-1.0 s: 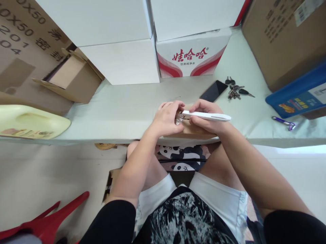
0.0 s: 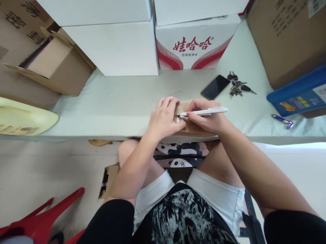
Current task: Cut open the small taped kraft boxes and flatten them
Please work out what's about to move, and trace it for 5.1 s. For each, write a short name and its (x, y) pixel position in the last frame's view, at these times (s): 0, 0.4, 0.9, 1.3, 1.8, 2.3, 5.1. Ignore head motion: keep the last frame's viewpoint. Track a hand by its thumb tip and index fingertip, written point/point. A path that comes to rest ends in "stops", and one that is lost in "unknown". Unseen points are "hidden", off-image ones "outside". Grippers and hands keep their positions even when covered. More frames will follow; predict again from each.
white utility knife: (205, 112) (217, 109) (259, 101) (232, 111) (227, 113) stops
small taped kraft box: (190, 125) (190, 125) (197, 121) (195, 120) (188, 116) (179, 109) (146, 70)
left hand: (181, 119)/(180, 105) (181, 121)/(179, 104) (170, 115)/(174, 100) (166, 110)/(169, 100) (169, 98)/(162, 94) (165, 117)/(157, 89) (117, 88)/(134, 88)
right hand: (187, 114)/(192, 116) (199, 112)/(205, 114) (248, 91)/(250, 93) (226, 115)/(227, 111) (219, 117)/(216, 116) (202, 109)/(191, 112) (185, 102)/(185, 94)

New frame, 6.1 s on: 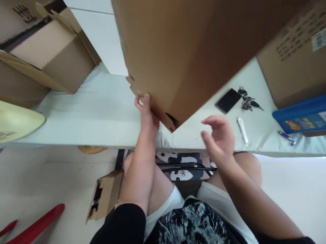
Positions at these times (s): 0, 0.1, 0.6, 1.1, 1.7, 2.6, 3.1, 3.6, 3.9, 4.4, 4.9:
small taped kraft box: (191, 54) (215, 64) (215, 82) (212, 96) outside (298, 37) (274, 58) (258, 72) (254, 77) stops
left hand: (148, 91)/(141, 91) (159, 96)/(143, 91) (182, 103)/(159, 102) (205, 119)/(189, 115) (234, 121)/(220, 122) (255, 78)/(266, 76) unknown
right hand: (200, 131)/(203, 122) (233, 120)/(223, 111) (218, 135)/(209, 124) (217, 129)/(212, 121) (263, 125)/(263, 123) (268, 129)/(265, 121) (265, 127)/(256, 119) (262, 127)/(251, 120) (252, 128)/(241, 124) (219, 130)/(218, 129) (109, 98)/(101, 95)

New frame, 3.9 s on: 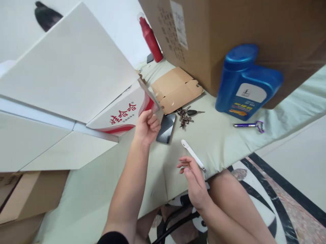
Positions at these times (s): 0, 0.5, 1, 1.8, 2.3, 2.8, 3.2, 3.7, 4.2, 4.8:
small taped kraft box: (33, 195) (33, 195) (33, 195) (43, 202) (69, 193) (120, 179) (130, 175) (122, 183) (115, 191) (124, 194)
left hand: (152, 111)/(146, 121) (102, 185)/(99, 196) (62, 221)/(68, 229) (57, 227)/(63, 237) outside (53, 204)/(61, 201) (82, 191)/(81, 178) (71, 217)/(88, 205) (56, 223)/(72, 211) (67, 212)/(74, 211)
right hand: (185, 167)/(179, 161) (163, 182)/(166, 176) (56, 223)/(48, 225) (18, 230)/(30, 219) (64, 215)/(65, 217) (104, 197)/(115, 193) (134, 172)/(130, 180) (126, 182)/(126, 184) (122, 185)/(108, 174) (131, 178)/(127, 182)

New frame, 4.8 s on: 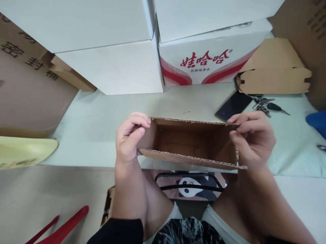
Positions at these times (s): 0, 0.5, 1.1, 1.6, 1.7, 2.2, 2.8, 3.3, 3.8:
small taped kraft box: (193, 142) (194, 138) (194, 138) (195, 137) (195, 137) (196, 134) (193, 139) (194, 141) (194, 144)
left hand: (146, 128)/(150, 130) (147, 130)/(153, 129) (148, 126)/(153, 123) (166, 131)/(162, 127) (164, 129)/(162, 126) (159, 156)/(162, 127) (166, 131)/(162, 116) (164, 125)/(162, 124) (162, 126)/(163, 125)
right hand: (226, 133)/(233, 134) (233, 130)/(229, 119) (232, 160)/(217, 139) (224, 159)/(223, 126) (221, 154)/(223, 127) (216, 139)/(202, 131) (218, 144)/(215, 131) (218, 173)/(208, 139) (209, 177)/(200, 140)

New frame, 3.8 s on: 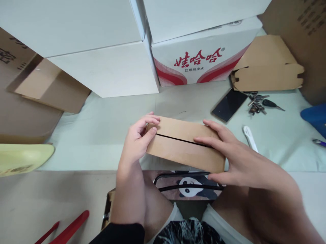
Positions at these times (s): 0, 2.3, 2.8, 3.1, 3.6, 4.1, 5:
small taped kraft box: (186, 144) (194, 130) (204, 124) (207, 126) (201, 131) (197, 129) (204, 136)
left hand: (157, 127)/(158, 126) (155, 115)/(161, 121) unknown
right hand: (206, 176)/(195, 140) (253, 160)/(237, 104) (225, 135)/(234, 106) (230, 125)/(234, 104) (224, 121)/(222, 111) (215, 131)/(211, 116) (227, 144)/(223, 152)

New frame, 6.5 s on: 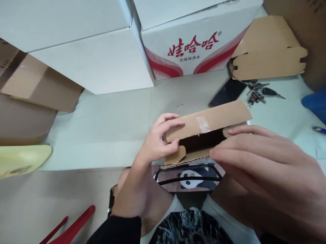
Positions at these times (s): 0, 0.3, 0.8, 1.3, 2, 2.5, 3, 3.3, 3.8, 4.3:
white utility knife: hidden hidden hidden hidden hidden hidden (253, 147) (251, 148) (312, 116) (292, 112)
left hand: (178, 141)/(186, 126) (178, 134)/(182, 125) (178, 136)/(181, 128) (175, 140)/(188, 131) (180, 136)/(192, 128) (180, 137)/(193, 129) stops
right hand: (222, 159)/(211, 165) (209, 132)/(206, 134) (205, 128)/(201, 124) (203, 126)/(201, 119) (229, 110)/(228, 108) (235, 107)/(236, 105) (237, 125)/(241, 112) (239, 125)/(241, 120) (311, 90)/(310, 99) (318, 86)/(279, 105)

